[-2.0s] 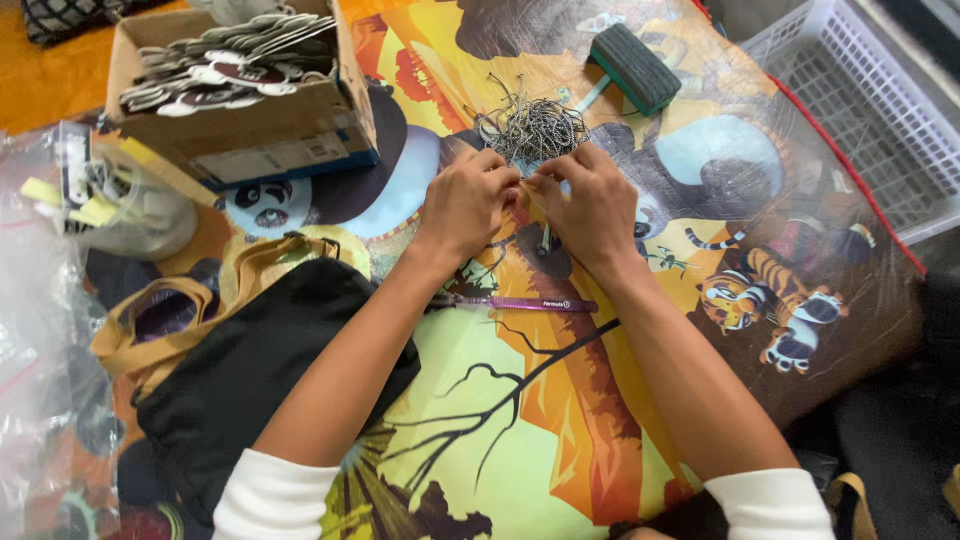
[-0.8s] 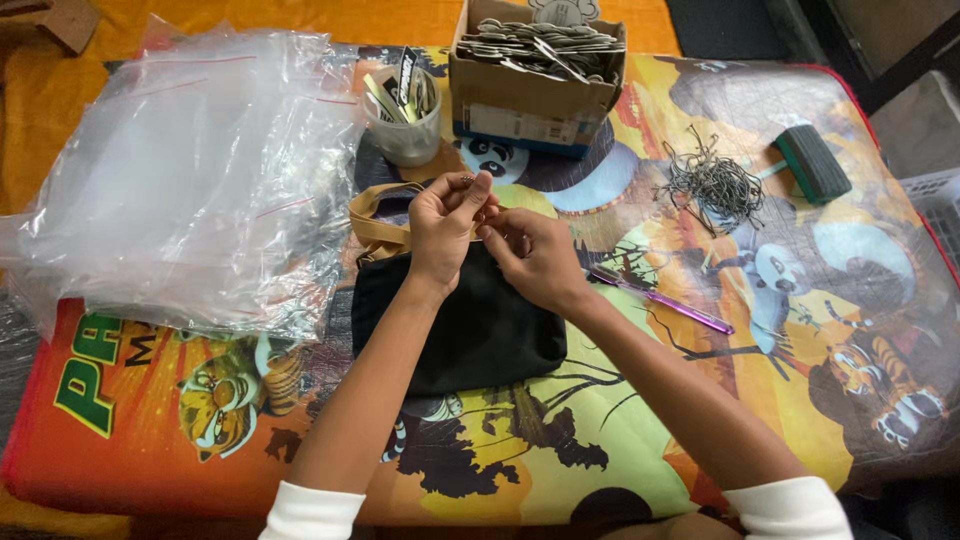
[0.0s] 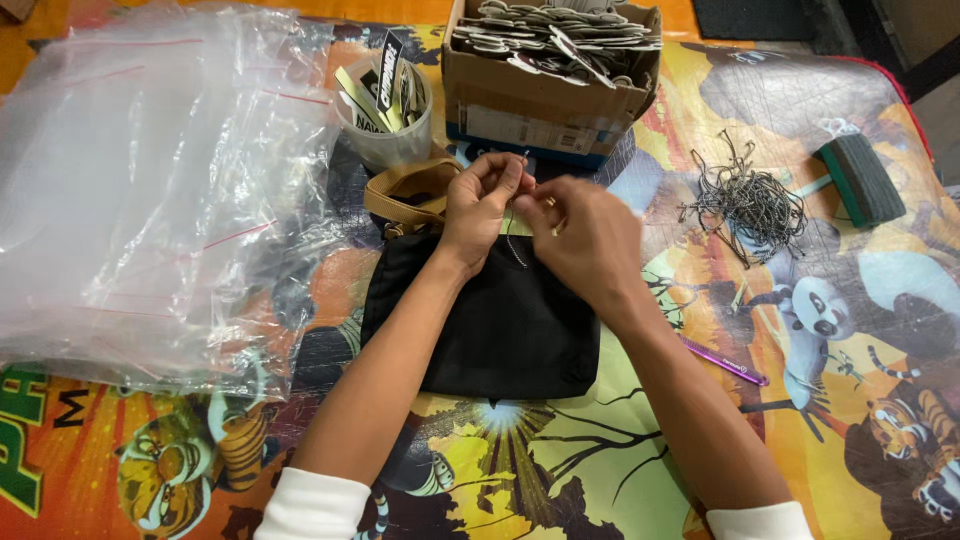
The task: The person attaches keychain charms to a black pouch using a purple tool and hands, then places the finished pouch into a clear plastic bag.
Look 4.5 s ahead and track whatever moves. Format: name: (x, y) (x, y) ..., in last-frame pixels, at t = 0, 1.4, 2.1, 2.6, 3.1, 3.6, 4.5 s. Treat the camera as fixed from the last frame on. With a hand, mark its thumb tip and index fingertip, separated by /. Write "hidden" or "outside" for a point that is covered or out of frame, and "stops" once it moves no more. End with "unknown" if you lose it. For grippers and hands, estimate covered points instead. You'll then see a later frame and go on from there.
cardboard box of tags: (549, 75) (549, 75) (549, 75) (549, 75) (547, 67) (580, 102) (658, 154)
left hand: (519, 161)/(526, 158) (618, 35)/(603, 15) (588, 51)/(580, 56) (592, 42)/(576, 45) (505, 69)/(501, 68) (512, 98)/(524, 102) (590, 182)/(563, 144)
right hand: (522, 205)/(535, 197) (649, 46)/(643, 35) (626, 67)/(629, 50) (629, 66)/(634, 57) (626, 68)/(628, 52) (634, 122)/(646, 109) (722, 182)/(742, 181)

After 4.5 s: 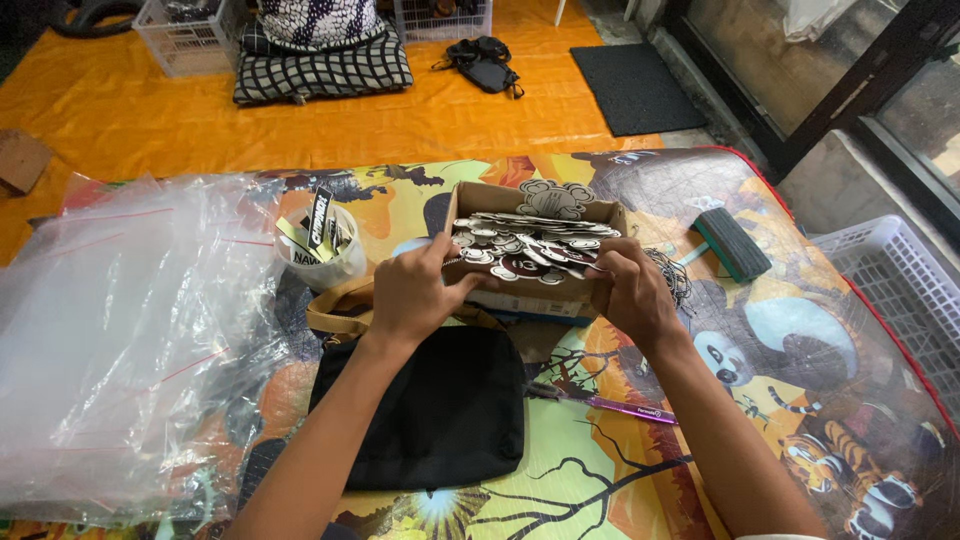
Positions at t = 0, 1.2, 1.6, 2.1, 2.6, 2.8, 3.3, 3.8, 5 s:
skull and crossbones tag: hidden (435, 391) (417, 368) (438, 355) (414, 396) (415, 405) (440, 359) (435, 362) (426, 373)
left hand: (483, 283)/(455, 257) (391, 407)/(397, 389) (402, 370)/(408, 352) (411, 340)/(416, 336) (426, 351)/(434, 343) (432, 364)/(443, 354) (445, 365)/(443, 363) (421, 366)/(429, 362) (422, 373)/(425, 375)
right hand: (592, 267)/(603, 265) (472, 404)/(446, 367) (438, 378)/(428, 395) (471, 343)/(456, 350) (438, 368)/(428, 373) (433, 372)/(426, 383) (474, 348)/(468, 337) (438, 377)/(440, 355) (431, 379)/(441, 348)

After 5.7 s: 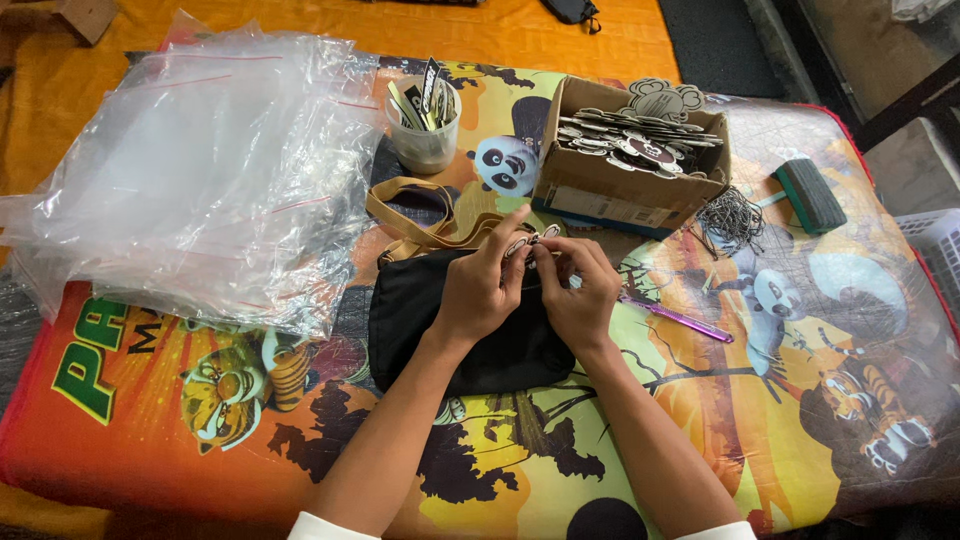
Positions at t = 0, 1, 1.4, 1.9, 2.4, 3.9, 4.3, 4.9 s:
skull and crossbones tag: (540, 245) (563, 267) (560, 269) hidden hidden hidden hidden (535, 236)
left hand: (526, 247)/(529, 208) (530, 248)/(533, 239) (529, 246)/(532, 235) (529, 251)/(534, 244) (527, 255)/(531, 255) (527, 247)/(530, 237) (528, 250)/(535, 239) (526, 250)/(539, 245)

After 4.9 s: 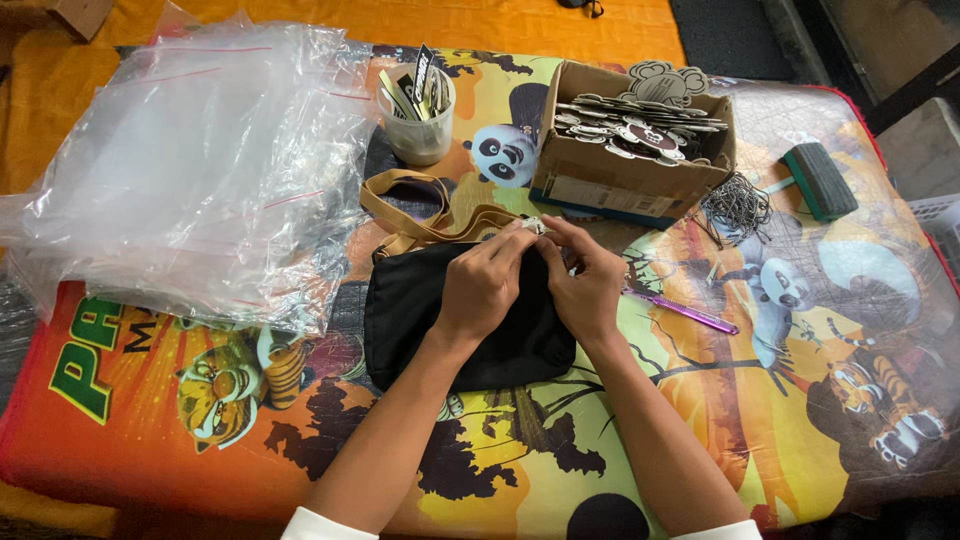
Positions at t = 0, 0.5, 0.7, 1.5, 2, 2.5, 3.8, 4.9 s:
skull and crossbones tag: (533, 228) (523, 224) (525, 228) (488, 229) (492, 234) hidden hidden hidden
left hand: (523, 243)/(537, 238) (511, 237)/(530, 231) (505, 234)/(522, 231) (483, 231)/(511, 221) (529, 270)/(532, 222) (520, 243)/(521, 241) (502, 236)/(504, 225) (525, 241)/(525, 236)
right hand: (542, 237)/(547, 216) (535, 239)/(537, 226) (538, 236)/(538, 225) (552, 233)/(553, 221) (525, 253)/(526, 242) (539, 244)/(537, 234) (556, 234)/(557, 219) (535, 242)/(532, 230)

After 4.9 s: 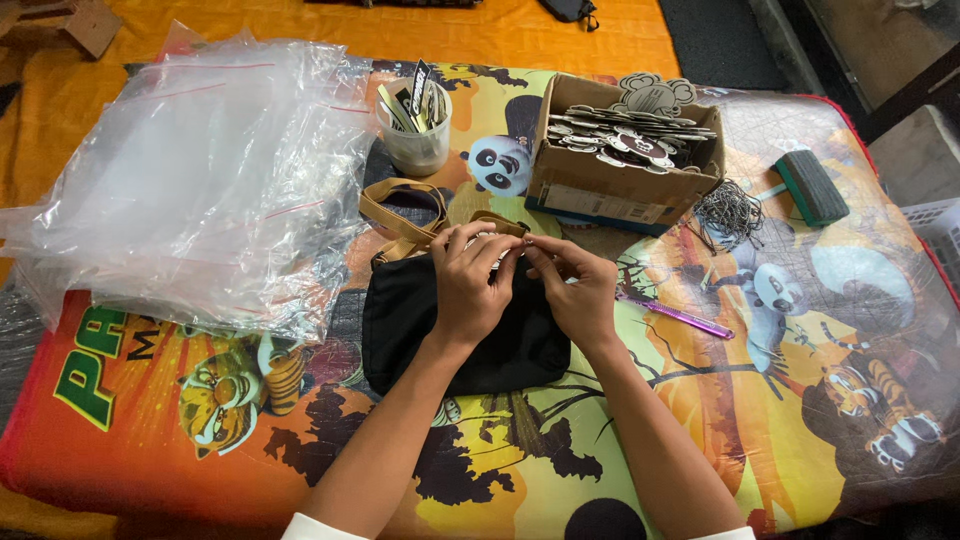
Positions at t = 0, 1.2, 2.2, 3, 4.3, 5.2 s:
black pouch with tan strap: (468, 321) (469, 324) (457, 286) (499, 263) (496, 241) (505, 277)
left hand: (520, 248)/(520, 243) (496, 286)/(473, 253) (504, 268)/(489, 299) (451, 250)/(416, 242) (414, 232)/(427, 206) (501, 286)/(497, 282)
right hand: (530, 249)/(527, 237) (560, 252)/(569, 254) (533, 277)/(538, 277) (597, 262)/(595, 290) (559, 244)/(563, 246) (522, 287)/(514, 300)

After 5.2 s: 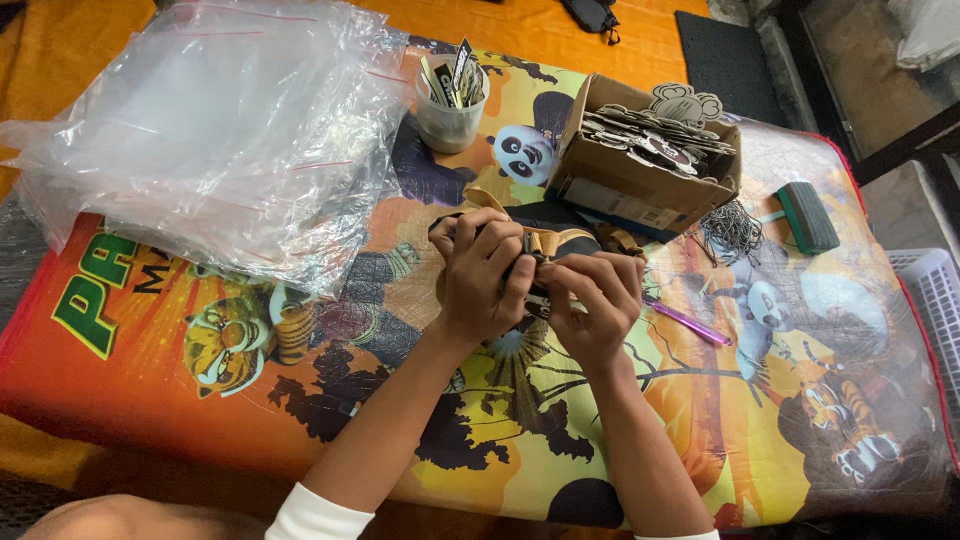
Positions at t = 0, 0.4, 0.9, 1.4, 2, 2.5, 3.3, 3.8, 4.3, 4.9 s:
left hand: (534, 259)/(526, 257) (559, 258)/(549, 216) (526, 252)/(551, 212) (455, 232)/(502, 192) (500, 278)/(492, 285) (511, 263)/(516, 258) (507, 260)/(516, 264) (506, 263)/(514, 268) (513, 262)/(518, 263) (503, 262)/(521, 255)
right hand: (551, 264)/(543, 275) (558, 255)/(551, 267) (550, 256)/(539, 260) (546, 259)/(535, 259) (514, 285)/(512, 281) (521, 286)/(519, 278) (516, 276)/(513, 269) (515, 280)/(517, 270) stops

